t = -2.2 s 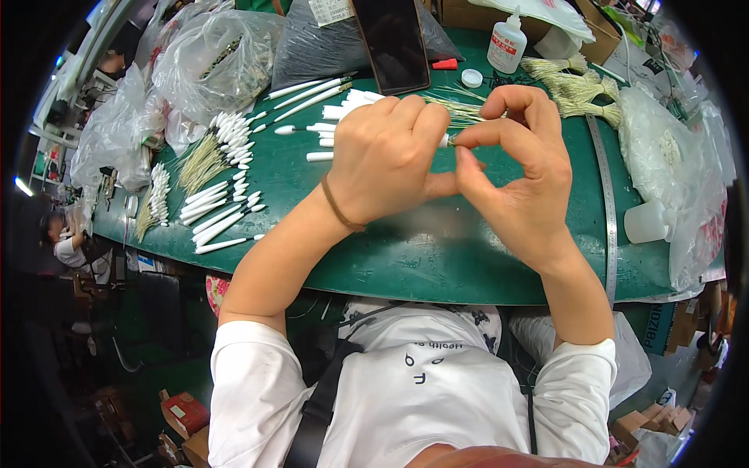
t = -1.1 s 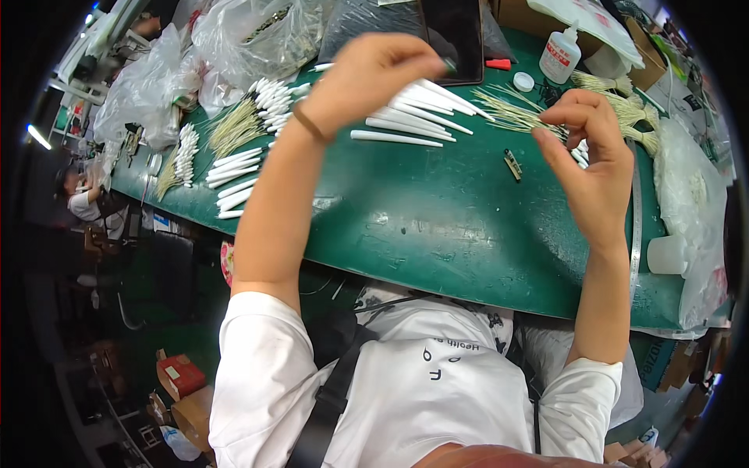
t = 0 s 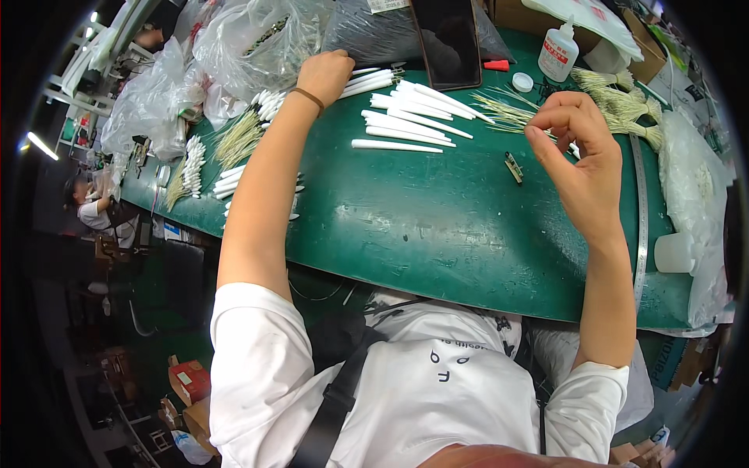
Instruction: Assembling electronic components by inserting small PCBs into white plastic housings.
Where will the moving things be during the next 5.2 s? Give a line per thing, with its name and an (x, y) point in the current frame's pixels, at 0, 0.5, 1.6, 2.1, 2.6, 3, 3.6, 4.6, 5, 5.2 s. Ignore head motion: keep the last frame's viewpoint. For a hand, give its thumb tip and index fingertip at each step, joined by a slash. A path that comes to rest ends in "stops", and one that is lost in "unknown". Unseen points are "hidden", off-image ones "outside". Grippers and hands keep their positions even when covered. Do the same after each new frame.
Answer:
white tapered housing with bulb tip: (358, 89) (351, 92) (407, 114) (512, 78) (518, 121) (519, 137) (514, 117) (509, 126) (505, 125) (492, 126)
small green circuit board: (511, 163) (511, 163) (516, 162) (541, 106) (538, 124) (540, 140) (543, 124) (534, 129) (529, 132) (544, 127)
left hand: (348, 69)/(346, 70) (333, 78)/(332, 77) (395, 59)/(384, 50) (505, 86)/(517, 80) (521, 130)/(527, 123) (526, 148)/(529, 130) (519, 132)/(524, 114) (518, 134)/(528, 128) (518, 133)/(524, 132) (517, 135)/(519, 128)
right hand: (535, 136)/(537, 130) (535, 136)/(537, 128) (532, 164)/(537, 162) (569, 118)/(557, 109) (544, 132)/(546, 121) (547, 133)/(546, 132) (558, 124)/(548, 117) (546, 130)/(540, 125) (539, 136)/(533, 132) (546, 134)/(539, 125)

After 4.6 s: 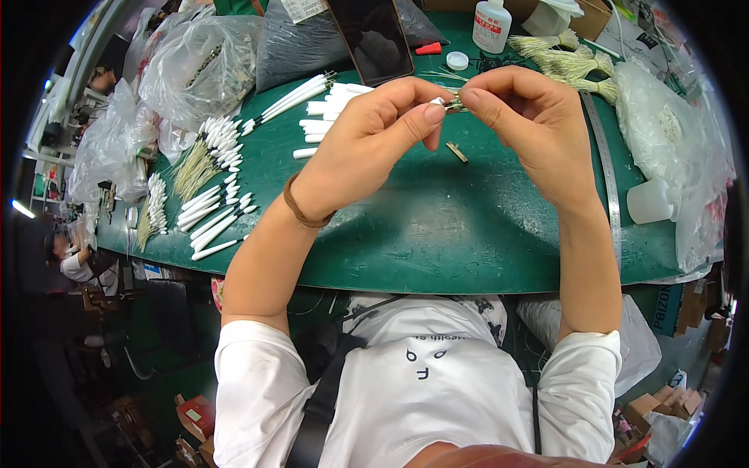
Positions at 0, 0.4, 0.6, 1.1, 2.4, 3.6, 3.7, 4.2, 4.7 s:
white tapered housing with bulb tip: (432, 105) (427, 106) (413, 109) (409, 114) (412, 125) (425, 112) stops
small green circuit board: (455, 102) (452, 107) (469, 98) (459, 106) (451, 119) (451, 110) (452, 109) (461, 111) (449, 172)
left hand: (441, 111)/(456, 103) (441, 110)/(452, 109) (441, 113)/(447, 105) (439, 118)/(444, 108) (438, 130)/(438, 110) (440, 117)/(445, 101) (439, 119)/(444, 99) (443, 123)/(447, 106) (442, 121)/(450, 109)
right hand: (471, 100)/(467, 98) (465, 108)/(461, 106) (474, 105)/(467, 98) (476, 105)/(464, 95) (456, 111)/(454, 111) (463, 113)/(461, 110) (465, 114)/(461, 109) (474, 106)/(468, 102) (477, 95)/(469, 89)

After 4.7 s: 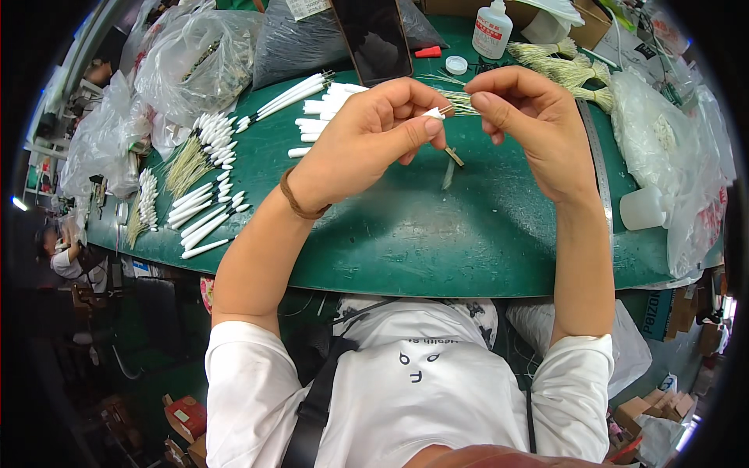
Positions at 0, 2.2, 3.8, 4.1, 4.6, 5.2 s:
white tapered housing with bulb tip: (429, 115) hidden (405, 117) (408, 120) (407, 123) (409, 126)
small green circuit board: (448, 175) hidden (438, 104) (435, 107) (437, 110) (439, 120)
right hand: (479, 99)/(470, 93) (518, 306)/(518, 298) (457, 104)/(460, 91) (453, 113)/(456, 96) (451, 120)/(455, 101) (445, 132)/(448, 121)

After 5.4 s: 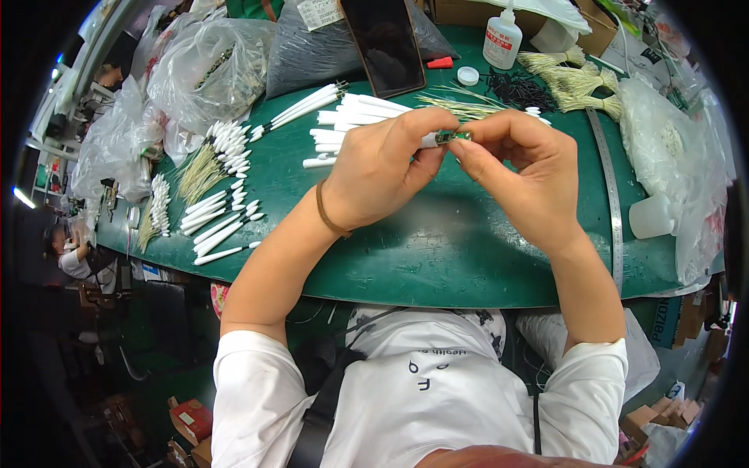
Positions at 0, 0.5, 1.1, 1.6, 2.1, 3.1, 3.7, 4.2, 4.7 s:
white tapered housing with bulb tip: (425, 140) (425, 144) (427, 155) (402, 157) (381, 144) (323, 90) (307, 98) stops
small green circuit board: (453, 137) (451, 142) (452, 161) (444, 166) (459, 158) (345, 83) stops
small tan-edged circuit board: (466, 168) (466, 168) (466, 168) (466, 168) (466, 168) (466, 168) (461, 144) hidden hidden
left hand: (436, 151)/(447, 118) (438, 156)/(446, 122) (456, 178)/(461, 111) (456, 173)/(448, 134) (459, 176)/(454, 133) (313, 82)/(318, 68) (218, 201)/(219, 191) (265, 237)/(259, 228) (265, 240)/(259, 232)
right hand: (458, 151)/(459, 143) (455, 154)/(460, 151) (459, 150)/(455, 155) (459, 164)/(465, 169) (465, 161)/(466, 164) (477, 141)/(480, 136) (474, 151)/(477, 150) (299, 67)/(306, 64) (204, 33)/(220, 31)

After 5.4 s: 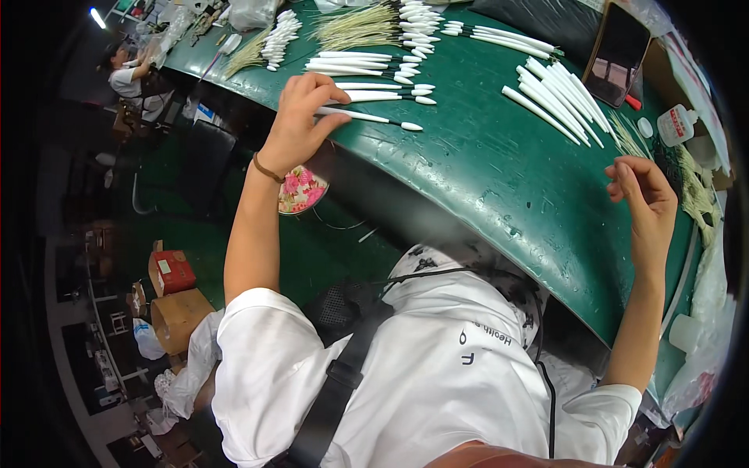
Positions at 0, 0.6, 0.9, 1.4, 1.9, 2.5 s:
left hand: (340, 116)/(343, 102) (340, 101)/(340, 97) (344, 56)/(345, 45) (358, 44)/outside (365, 34)/(368, 14) (370, 34)/(371, 21)

